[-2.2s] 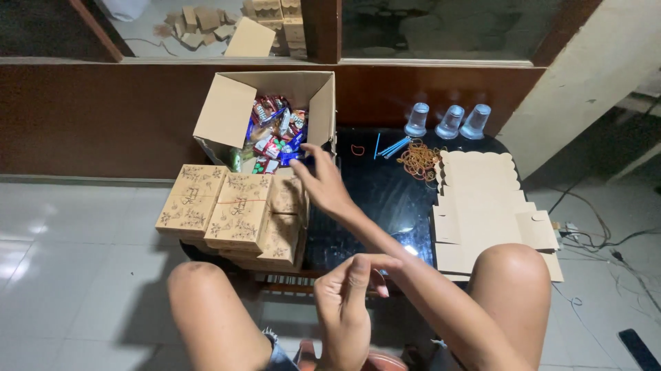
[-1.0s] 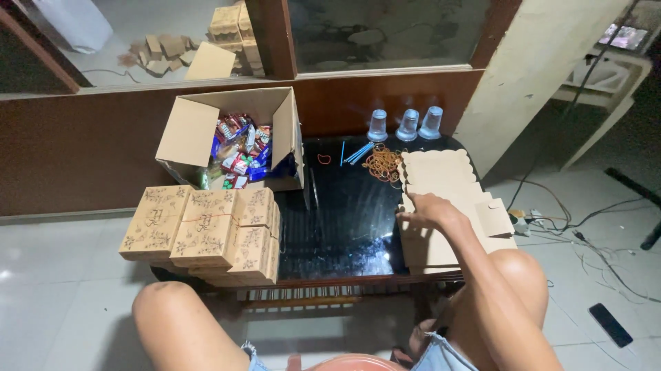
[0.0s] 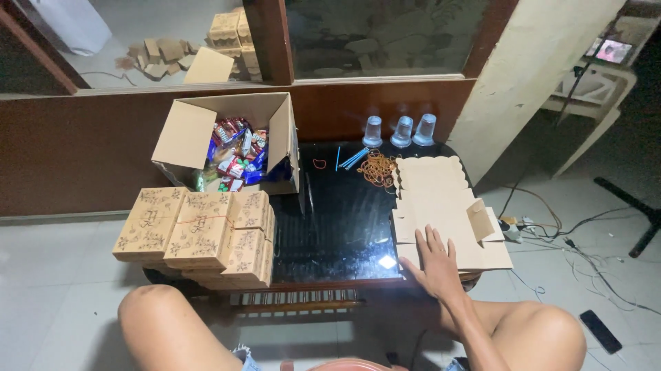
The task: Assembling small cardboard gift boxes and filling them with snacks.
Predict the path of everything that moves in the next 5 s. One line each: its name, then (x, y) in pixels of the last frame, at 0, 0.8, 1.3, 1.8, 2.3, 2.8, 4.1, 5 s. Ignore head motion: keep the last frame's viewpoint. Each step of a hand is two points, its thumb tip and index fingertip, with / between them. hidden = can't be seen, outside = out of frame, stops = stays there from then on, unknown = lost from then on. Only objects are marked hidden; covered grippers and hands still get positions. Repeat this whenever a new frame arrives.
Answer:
flat cardboard gift box blank: (441, 213) (436, 214) (431, 213) (432, 211) (431, 210) (429, 212) (446, 191) (355, 201)
left hand: outside/(386, 342) (347, 287)/(338, 256) (348, 291)/(342, 256) (352, 291)/(342, 255) (352, 292)/(342, 255) (351, 292)/(342, 254) (416, 267)/(406, 238) (303, 233)/(302, 223)
right hand: (397, 258)/(415, 230) (398, 272)/(412, 231) (405, 249)/(405, 246) (436, 260)/(430, 247) (440, 255)/(435, 249) (447, 262)/(438, 244) (481, 237)/(468, 216) (359, 270)/(343, 240)

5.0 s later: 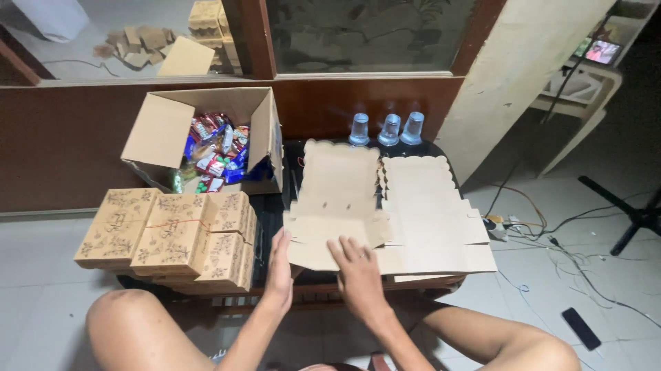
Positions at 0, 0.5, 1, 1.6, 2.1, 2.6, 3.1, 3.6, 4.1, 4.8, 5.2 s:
flat cardboard gift box blank: (339, 207) (321, 231) (323, 229) (324, 225) stops
left hand: (287, 236)/(287, 225) (314, 301)/(321, 256) (307, 287)/(309, 260) (309, 271)/(299, 277) (308, 263)/(306, 234) (343, 294)/(341, 263) (336, 296)/(345, 263) (333, 304)/(329, 260) (304, 292)/(279, 251) (334, 293)/(331, 264) (322, 282)/(310, 264)
right hand: (346, 273)/(329, 242) (327, 306)/(315, 265) (353, 286)/(346, 266) (360, 267)/(359, 261) (361, 257)/(362, 242) (340, 274)/(336, 258) (338, 290)/(341, 265) stops

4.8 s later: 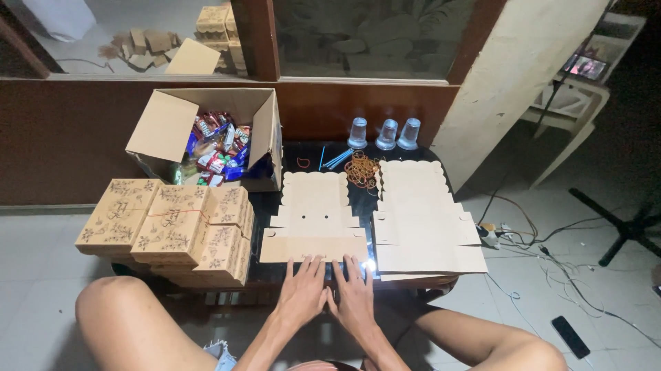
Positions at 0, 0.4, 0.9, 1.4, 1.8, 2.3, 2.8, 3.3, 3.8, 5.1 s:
left hand: (326, 290)/(324, 261) (315, 279)/(303, 262) (295, 269)/(280, 277) (302, 265)/(288, 248) (312, 274)/(304, 256) (314, 274)/(304, 255) (314, 275)/(302, 256) (313, 275)/(301, 256) (312, 275)/(301, 255) (302, 290)/(315, 257)
right hand: (330, 288)/(333, 262) (328, 288)/(334, 261) (326, 289)/(333, 259) (328, 289)/(334, 259) (322, 292)/(333, 259) (311, 293)/(321, 258) (322, 289)/(347, 259) (314, 286)/(344, 246) (315, 251)/(325, 225) (325, 262)/(330, 265)

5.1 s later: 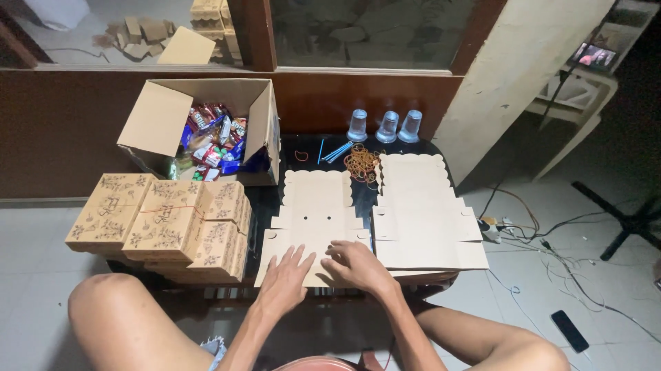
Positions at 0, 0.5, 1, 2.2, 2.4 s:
flat cardboard gift box blank: (317, 227) (317, 233) (312, 227) (306, 235) (308, 236)
left hand: (300, 286)/(313, 253) (296, 282)/(311, 266) (289, 262)/(291, 240) (329, 282)/(316, 243) (324, 285)/(318, 243)
right hand: (323, 259)/(329, 261) (332, 255)/(333, 247) (367, 273)/(338, 245) (344, 236)/(358, 212) (325, 244)/(333, 221)

